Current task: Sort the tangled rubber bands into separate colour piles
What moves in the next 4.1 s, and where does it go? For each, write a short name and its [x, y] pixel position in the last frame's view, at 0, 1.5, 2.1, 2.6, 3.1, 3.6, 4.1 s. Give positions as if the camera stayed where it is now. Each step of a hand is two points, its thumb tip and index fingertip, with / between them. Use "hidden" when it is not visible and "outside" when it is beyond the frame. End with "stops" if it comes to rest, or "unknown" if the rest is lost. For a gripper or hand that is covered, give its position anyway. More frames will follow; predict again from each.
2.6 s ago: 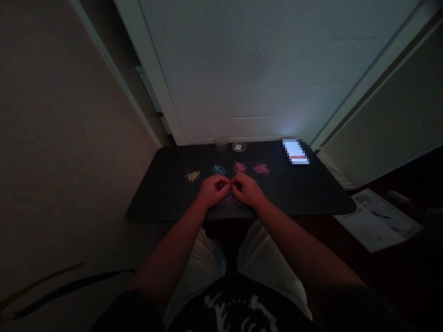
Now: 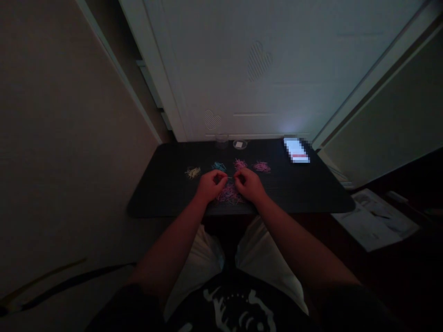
yellow rubber band: [229, 178] [186, 172] hidden hidden hidden hidden hidden
pink rubber band: [233, 177] [246, 168] hidden hidden hidden hidden hidden
left hand: [227, 179]/[226, 177] [181, 176]/[184, 171] [216, 196]/[216, 188] [211, 194]/[215, 188] stops
right hand: [237, 179]/[234, 178] [248, 172]/[245, 171] [254, 182]/[247, 181] [249, 192]/[246, 191] [248, 197]/[245, 197] [248, 193]/[246, 195] [248, 192]/[245, 192]

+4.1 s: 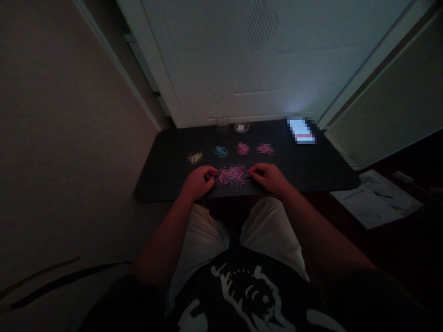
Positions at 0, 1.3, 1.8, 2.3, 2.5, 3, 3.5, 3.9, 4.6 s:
left hand: [213, 179]/[217, 173] [227, 167]/[226, 168] [226, 167]/[227, 161] [228, 165]/[228, 166] [227, 164]/[227, 165] [227, 164]/[226, 165] [227, 166]/[227, 165] [229, 169]/[228, 166] [226, 166]/[226, 167]
right hand: [250, 174]/[247, 175] [234, 163]/[232, 164] [234, 163]/[231, 164] [234, 163]/[231, 163] [236, 161]/[232, 161] [233, 164]/[232, 165] stops

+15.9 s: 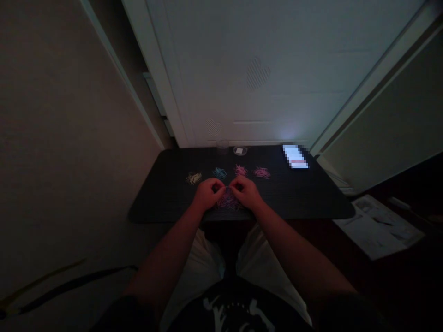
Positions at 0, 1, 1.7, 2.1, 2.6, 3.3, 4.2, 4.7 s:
yellow rubber band: [226, 186] [191, 174] [192, 176] [195, 176] hidden hidden hidden hidden
left hand: [223, 189]/[223, 189] [188, 176]/[188, 177] [189, 177]/[190, 177] [192, 178]/[193, 178] [215, 179]/[217, 178] [227, 191]/[231, 185] [225, 187]/[225, 187] [225, 188]/[225, 188]
right hand: [231, 188]/[231, 189] [241, 192]/[240, 191] [244, 190]/[243, 191] [245, 189]/[243, 189] [247, 193]/[243, 191] [231, 188]/[230, 188] stops

